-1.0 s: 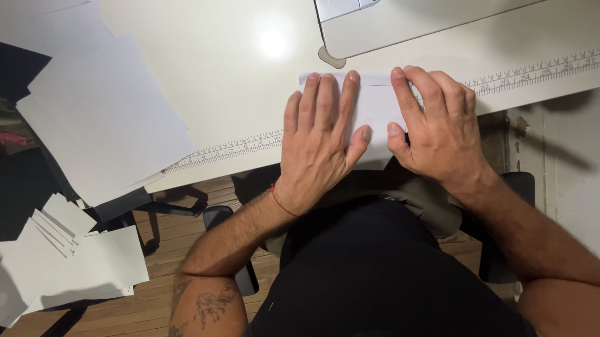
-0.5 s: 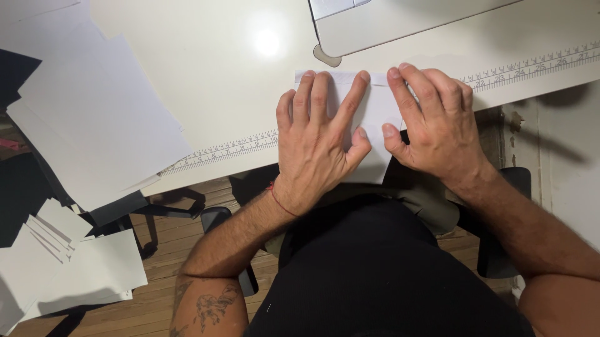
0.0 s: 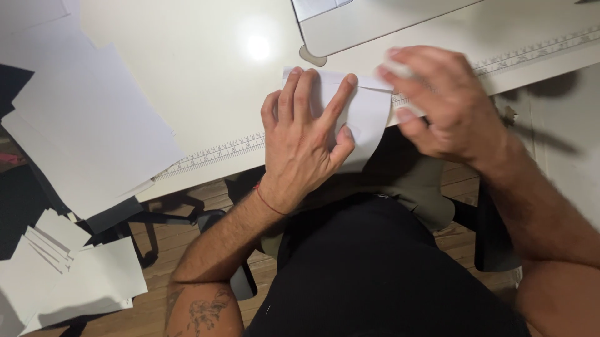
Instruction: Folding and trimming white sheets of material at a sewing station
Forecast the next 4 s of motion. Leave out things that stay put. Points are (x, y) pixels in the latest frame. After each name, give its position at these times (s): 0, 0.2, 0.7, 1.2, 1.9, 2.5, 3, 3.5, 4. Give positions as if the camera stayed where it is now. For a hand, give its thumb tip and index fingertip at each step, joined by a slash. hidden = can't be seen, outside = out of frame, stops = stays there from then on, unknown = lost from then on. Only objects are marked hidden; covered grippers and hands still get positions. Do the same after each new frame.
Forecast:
white sheet with folded edge: (334, 122) (332, 122) (309, 121) (318, 121) (313, 113) (302, 70) (297, 58) (298, 59) (306, 71)
left hand: (344, 126)/(349, 78) (342, 127)/(349, 77) (338, 137)/(349, 80) (352, 144)/(374, 84) (348, 137)/(359, 66) (339, 100)/(354, 36) (336, 90)/(352, 27) (337, 91)/(353, 29) unknown
right hand: (401, 107)/(389, 67) (392, 113)/(369, 82) (382, 147)/(364, 105) (397, 150)/(383, 114) (384, 153)/(375, 116) (365, 128)/(363, 83) (359, 122)/(360, 76) (363, 121)/(362, 75) (392, 119)/(364, 92)

